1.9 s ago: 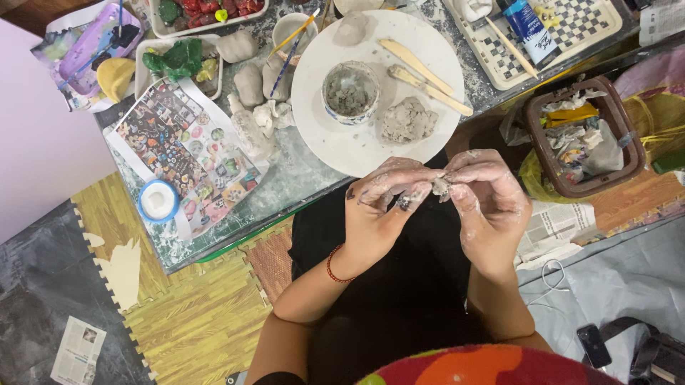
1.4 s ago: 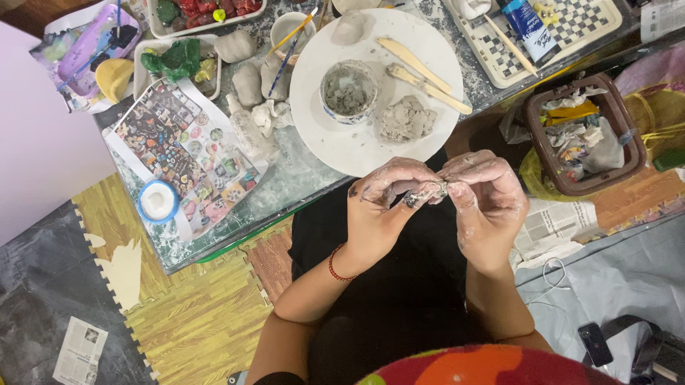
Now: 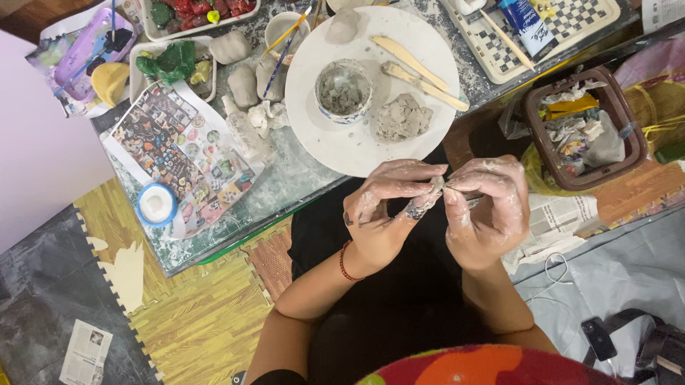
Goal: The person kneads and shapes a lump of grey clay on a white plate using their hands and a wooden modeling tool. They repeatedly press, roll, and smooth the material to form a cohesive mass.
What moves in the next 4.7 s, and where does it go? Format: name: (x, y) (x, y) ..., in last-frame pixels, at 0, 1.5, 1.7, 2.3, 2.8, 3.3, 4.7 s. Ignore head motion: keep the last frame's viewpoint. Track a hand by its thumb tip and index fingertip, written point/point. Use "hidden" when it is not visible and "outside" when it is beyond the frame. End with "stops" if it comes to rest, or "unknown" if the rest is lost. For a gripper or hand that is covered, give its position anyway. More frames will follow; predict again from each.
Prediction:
small piece of grey clay: (438, 185) (449, 171) (488, 167) (571, 116) (596, 109) (603, 109) (593, 117)
left hand: (436, 198)/(426, 187) (443, 183)/(448, 163) (473, 172)/(494, 161) (561, 117)/(572, 115) (585, 109)/(597, 107) (590, 109)/(602, 109) (584, 117)/(592, 116)
right hand: (446, 183)/(460, 181) (470, 196)/(496, 190) (548, 181)/(567, 190) (656, 119)/(671, 113) (667, 122)/(680, 127) (683, 121)/(678, 119) (681, 121)/(680, 115)

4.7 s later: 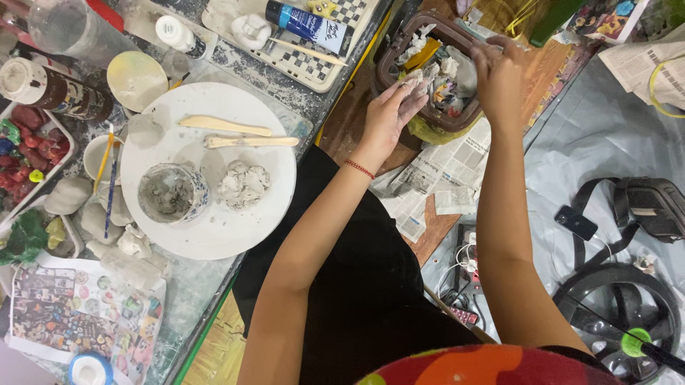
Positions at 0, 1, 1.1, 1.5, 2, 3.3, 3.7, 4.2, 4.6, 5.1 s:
small piece of grey clay: (415, 80) (336, 184) (314, 206) (265, 251) hidden hidden hidden hidden hidden hidden
large lump of grey clay: (243, 185) (243, 185) (243, 185) (243, 185) (237, 205) (253, 251) (253, 247) (256, 242) (250, 263) (258, 262)
left hand: (407, 85)/(415, 78) (332, 191)/(334, 173) (315, 212)/(314, 199) (268, 252)/(268, 237) (239, 255)/(188, 240) (158, 313)/(209, 255) (162, 299)/(189, 226) (192, 263)/(216, 254) (171, 270)/(208, 290) (153, 339)/(113, 274)
right hand: (477, 50)/(474, 44) (329, 195)/(323, 167) (302, 226)/(292, 201) (253, 255)/(244, 243) (228, 230)/(210, 224) (222, 243)/(222, 236) (195, 257)/(214, 237) (250, 279)/(208, 218) (250, 299)/(192, 262) (224, 315)/(216, 271)

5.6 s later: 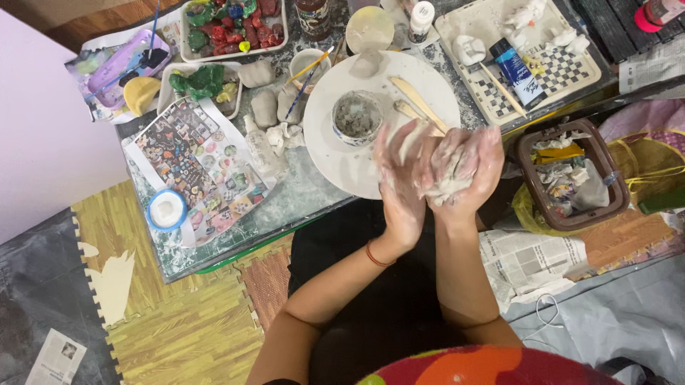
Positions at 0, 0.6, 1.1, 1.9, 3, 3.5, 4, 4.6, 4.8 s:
large lump of grey clay: (449, 171) (403, 167) (421, 192) (433, 195) (417, 183) (429, 176) (435, 185) (428, 186) (430, 188)
left hand: (377, 171)/(390, 119) (380, 133)/(404, 115) (397, 180)/(405, 128) (409, 170)/(413, 186) (401, 175)/(415, 154) (449, 189)/(437, 161) (435, 200)/(438, 160) (397, 173)/(406, 132) (397, 182)/(397, 119)
right hand: (492, 151)/(460, 159) (436, 186)/(446, 126) (399, 211)/(416, 160) (433, 167)/(436, 174) (442, 177)/(412, 144) (500, 154)/(442, 110) (472, 152)/(411, 147) (452, 180)/(418, 161) (444, 178)/(421, 170)

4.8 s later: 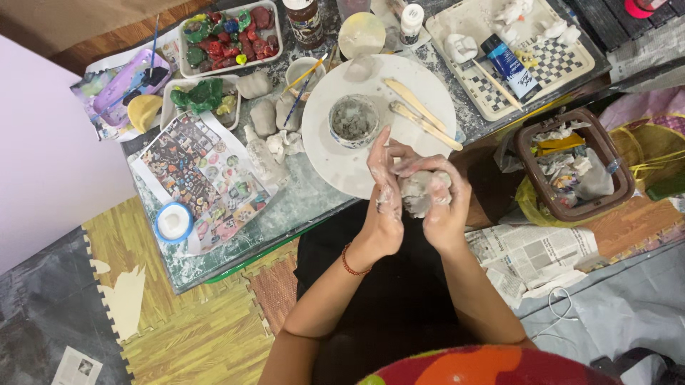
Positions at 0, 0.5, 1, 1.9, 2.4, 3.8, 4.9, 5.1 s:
large lump of grey clay: (423, 192) (460, 161) (418, 173) (408, 190) (411, 194) (393, 195) (397, 194) (391, 180)
left hand: (387, 188)/(386, 126) (362, 172)/(372, 120) (360, 157)/(393, 111) (356, 183)/(397, 141) (363, 166)/(378, 127) (357, 197)/(352, 125) (393, 167)/(405, 184) (362, 166)/(398, 172)
right hand: (435, 182)/(413, 174) (480, 121)/(457, 146) (487, 162)/(418, 163) (412, 205)/(401, 156) (397, 200)/(405, 184) (416, 168)/(376, 174) (459, 195)/(442, 163) (413, 225)/(431, 164)

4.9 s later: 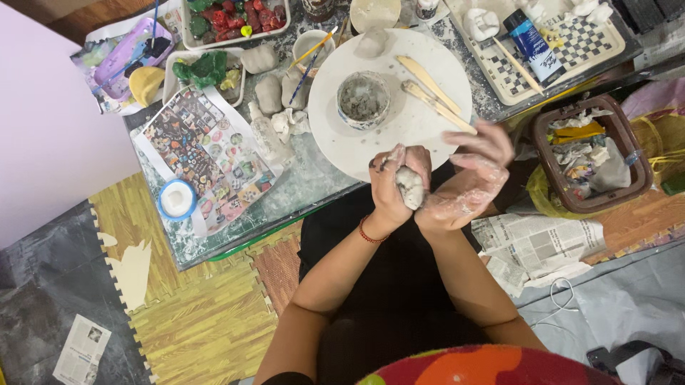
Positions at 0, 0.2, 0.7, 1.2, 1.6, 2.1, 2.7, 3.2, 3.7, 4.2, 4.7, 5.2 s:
large lump of grey clay: (409, 186) (403, 172) (424, 162) (426, 163) (414, 160) (429, 163) (425, 162) (428, 152) (418, 153) (422, 169) (419, 172) (408, 157)
left hand: (406, 157)/(418, 175) (372, 155)/(411, 162) (435, 175)/(428, 127) (421, 179)/(417, 143) (416, 163)/(413, 141) (415, 168)/(434, 133) (411, 163)/(418, 146) (411, 157)/(419, 135) (421, 168)/(417, 137) (425, 180)/(433, 147) (421, 168)/(429, 149) (406, 154)/(400, 115)
right hand: (479, 194)/(462, 156) (426, 225)/(449, 158) (422, 174)/(429, 145) (435, 173)/(433, 149) (429, 173)/(437, 135) (436, 156)/(440, 145) (444, 149)/(451, 137) (432, 133)/(429, 120) (437, 166)/(480, 98) (427, 187)/(419, 160) (431, 173)/(422, 157) (423, 192)/(426, 168)

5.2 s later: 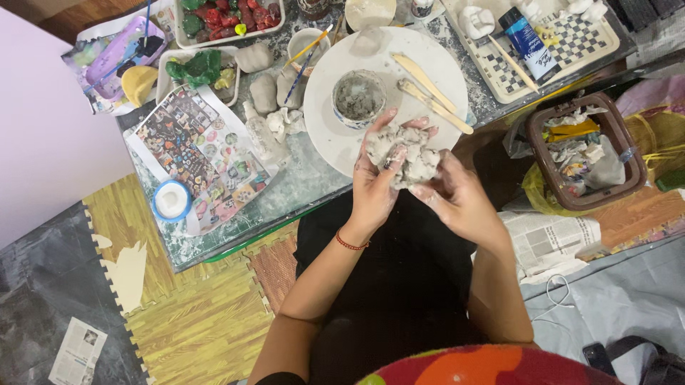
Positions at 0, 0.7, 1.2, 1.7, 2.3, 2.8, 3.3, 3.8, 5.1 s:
large lump of grey clay: (404, 155) (396, 164) (413, 171) (402, 157) (416, 173) (430, 158) (431, 157) (414, 170) (430, 198)
left hand: (402, 152)/(395, 113) (391, 171)/(385, 130) (408, 213)/(406, 137) (400, 161)/(410, 127) (416, 175)/(419, 159) (426, 179)/(432, 132) (410, 151)/(418, 127) (430, 165)/(412, 143) (446, 208)/(453, 173)
right hand: (419, 191)/(422, 167) (410, 194)/(431, 179) (399, 197)/(425, 190) (428, 184)/(446, 170) (417, 190)/(411, 178) (434, 179)/(442, 148) (432, 168)/(450, 156) (403, 185)/(430, 171) (472, 189)/(515, 128)

